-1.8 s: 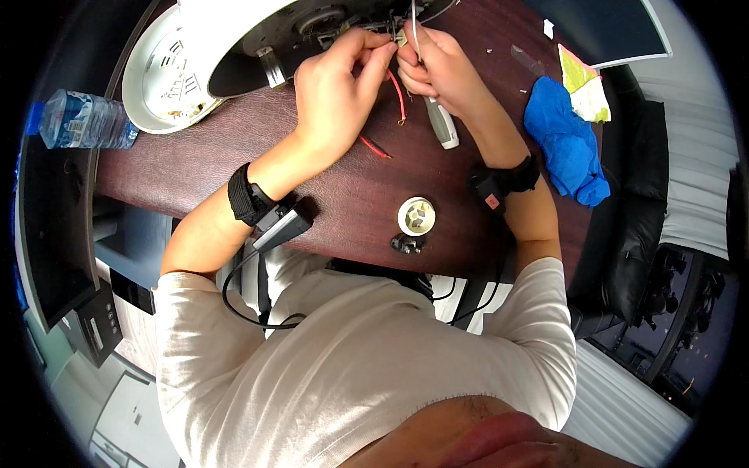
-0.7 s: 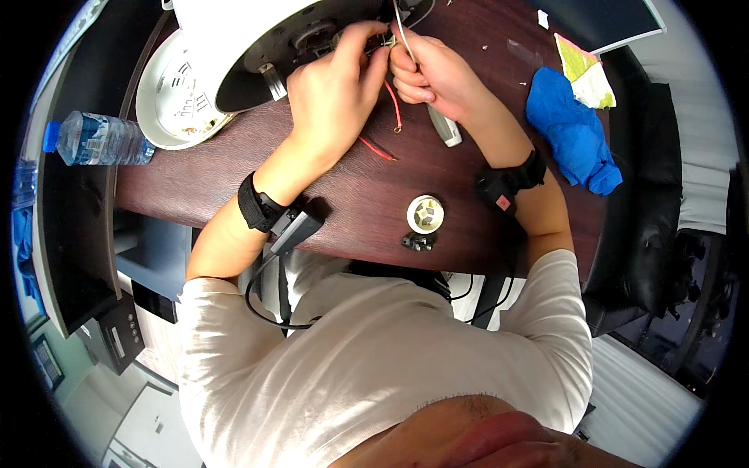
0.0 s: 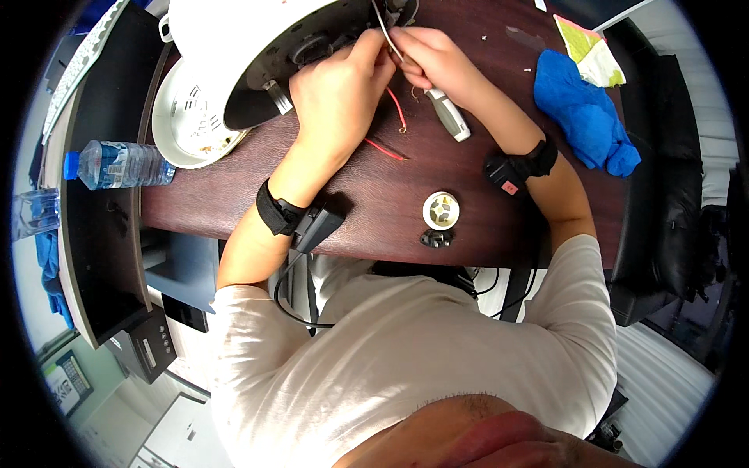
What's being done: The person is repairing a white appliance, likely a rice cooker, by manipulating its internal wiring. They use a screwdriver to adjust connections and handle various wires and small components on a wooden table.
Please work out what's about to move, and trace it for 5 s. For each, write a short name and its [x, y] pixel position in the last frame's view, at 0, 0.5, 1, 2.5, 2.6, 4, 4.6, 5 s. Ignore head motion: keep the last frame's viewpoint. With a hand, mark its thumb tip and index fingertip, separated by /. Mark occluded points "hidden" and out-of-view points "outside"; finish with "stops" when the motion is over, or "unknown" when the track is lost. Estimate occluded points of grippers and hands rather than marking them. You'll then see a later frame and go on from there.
left hand: [387, 56]/[381, 44] [386, 54]/[380, 38] [381, 55]/[376, 37] [367, 60]/[365, 38] [366, 61]/[365, 39] [370, 58]/[363, 47] [371, 59]/[364, 50] [370, 58]/[366, 52]
right hand: [391, 30]/[394, 59] [393, 47]/[382, 44] [389, 43]/[381, 39] [379, 42]/[392, 64] [379, 42]/[393, 64] [385, 35]/[396, 63] [389, 45]/[381, 51] [388, 42]/[388, 61]

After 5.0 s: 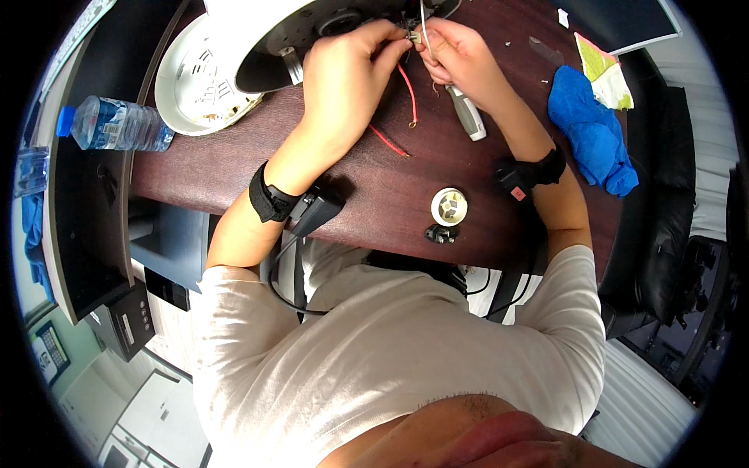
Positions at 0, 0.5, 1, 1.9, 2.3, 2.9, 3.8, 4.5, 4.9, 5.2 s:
right hand: [421, 32]/[417, 51] [421, 38]/[405, 37] [419, 33]/[421, 54] [421, 28]/[427, 59] [421, 29]/[428, 62] [423, 24]/[430, 64] [423, 20]/[434, 68] [424, 28]/[417, 57] [420, 23]/[427, 56] [423, 20]/[435, 61]

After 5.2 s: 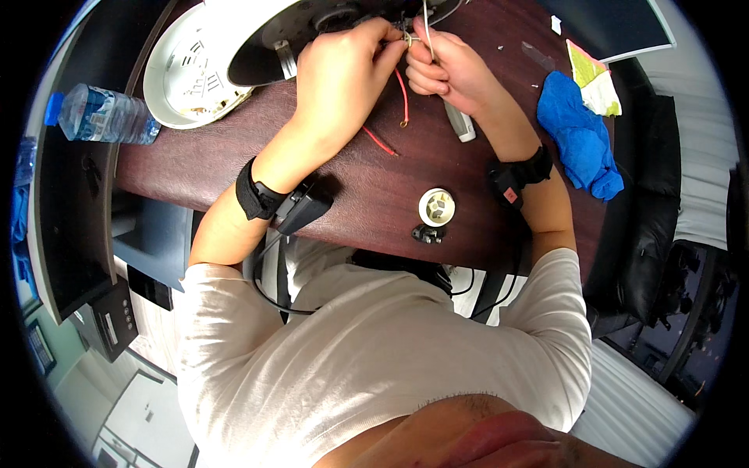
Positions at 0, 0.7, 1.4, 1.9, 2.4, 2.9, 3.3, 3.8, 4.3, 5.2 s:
left hand: [398, 46]/[391, 41] [400, 48]/[390, 42] [400, 50]/[391, 40] [401, 47]/[391, 32] [401, 47]/[392, 36] [402, 46]/[393, 36] [405, 47]/[401, 29] stops
right hand: [418, 20]/[428, 61] [417, 20]/[418, 65] [419, 34]/[410, 56] [414, 41]/[407, 51] [416, 32]/[419, 59] [416, 27]/[415, 58] [417, 21]/[413, 54] [415, 27]/[406, 53] [413, 42]/[407, 41] [407, 41]/[404, 38]

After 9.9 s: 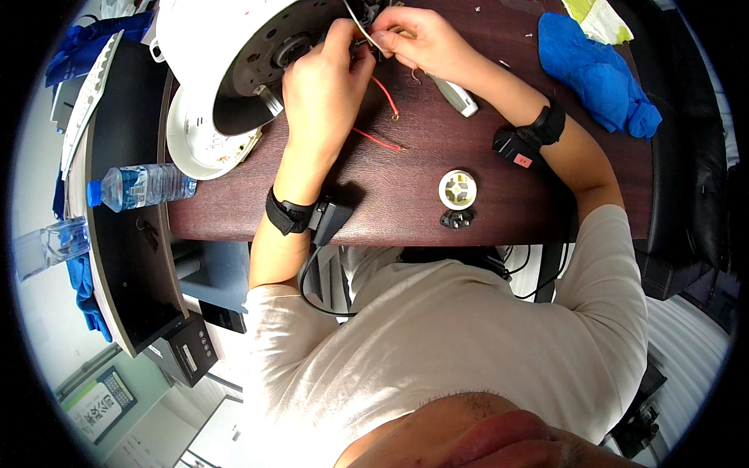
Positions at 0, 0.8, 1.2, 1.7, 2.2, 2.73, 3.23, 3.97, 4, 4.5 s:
left hand: [365, 49]/[355, 34] [367, 51]/[358, 38] [368, 54]/[360, 41] [371, 50]/[359, 42] [369, 51]/[361, 39] [365, 50]/[358, 39] [368, 49]/[357, 40] [352, 52]/[346, 33] [350, 51]/[347, 32] [370, 82]/[368, 45]
right hand: [367, 40]/[365, 42] [361, 29]/[364, 49] [362, 30]/[375, 52] [367, 35]/[360, 37] [369, 36]/[365, 39] [367, 40]/[363, 39] [366, 38]/[362, 36] [377, 36]/[374, 36] [381, 35]/[377, 35] [393, 29]/[389, 32]

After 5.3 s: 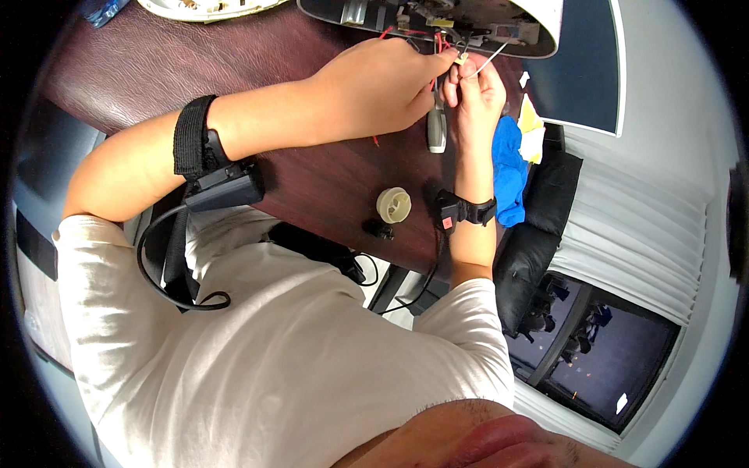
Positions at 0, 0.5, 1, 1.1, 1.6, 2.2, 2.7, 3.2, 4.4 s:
left hand: [422, 85]/[455, 52] [427, 87]/[461, 57] [425, 84]/[455, 59] [428, 77]/[456, 55] [448, 58]/[446, 53] stops
right hand: [465, 61]/[454, 60] [478, 59]/[454, 70] [474, 52]/[474, 84] [472, 52]/[477, 85] [469, 51]/[466, 86] [470, 54]/[457, 69] [472, 47]/[458, 72] [477, 47]/[452, 69] [484, 43]/[452, 70]

